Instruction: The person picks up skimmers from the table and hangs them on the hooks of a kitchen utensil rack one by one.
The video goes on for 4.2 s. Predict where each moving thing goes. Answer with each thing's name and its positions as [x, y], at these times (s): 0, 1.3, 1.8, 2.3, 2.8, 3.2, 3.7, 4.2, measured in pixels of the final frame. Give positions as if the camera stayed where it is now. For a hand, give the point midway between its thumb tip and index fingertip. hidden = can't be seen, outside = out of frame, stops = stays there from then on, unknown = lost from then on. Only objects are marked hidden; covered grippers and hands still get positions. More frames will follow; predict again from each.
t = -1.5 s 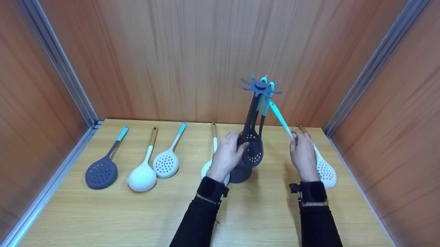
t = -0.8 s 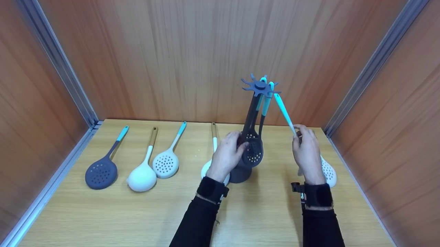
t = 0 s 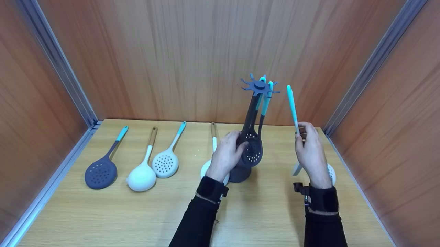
pale skimmer with turquoise handle: [298, 131] [298, 133] [297, 134] [295, 135] [293, 136] [292, 136] [290, 136] [287, 136]
right hand: [294, 129] [294, 132] [293, 133] [291, 135] [289, 135] [288, 136] [286, 136] [283, 136]

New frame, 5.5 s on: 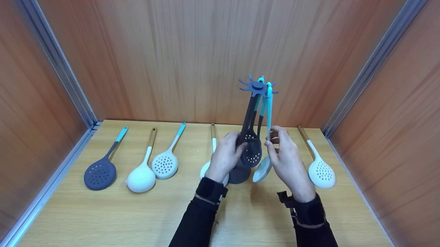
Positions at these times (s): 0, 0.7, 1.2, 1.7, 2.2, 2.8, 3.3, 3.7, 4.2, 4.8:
right hand: [265, 136] [262, 137] [263, 138] [274, 137] [281, 134] [288, 132] [293, 131] [296, 133] [298, 137] [300, 142]

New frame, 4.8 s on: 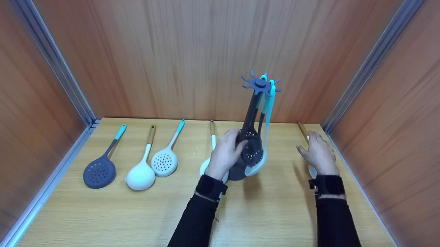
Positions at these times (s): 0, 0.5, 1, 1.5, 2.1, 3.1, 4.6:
white skimmer with wooden handle: [312, 169] [312, 169] [312, 169] [314, 151] [312, 152] [302, 153] [298, 153]
right hand: [300, 139] [304, 139] [310, 141] [309, 150] [311, 151] [305, 151] [295, 132]

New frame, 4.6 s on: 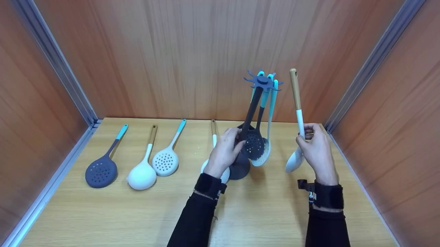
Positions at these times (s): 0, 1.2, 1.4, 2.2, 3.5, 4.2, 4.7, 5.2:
white skimmer with wooden handle: [301, 126] [302, 131] [304, 132] [301, 138] [293, 139] [279, 137] [269, 136] [267, 137]
right hand: [298, 131] [299, 140] [300, 141] [297, 146] [288, 147] [274, 145] [263, 145] [260, 143]

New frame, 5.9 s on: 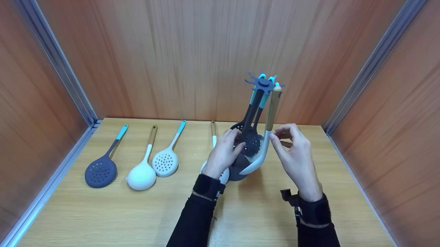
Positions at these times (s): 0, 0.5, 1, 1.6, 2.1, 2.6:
left hand: [241, 140] [239, 138] [232, 135] [223, 132] [218, 135] [214, 141]
right hand: [270, 134] [264, 135] [252, 134] [244, 128] [241, 130] [239, 132]

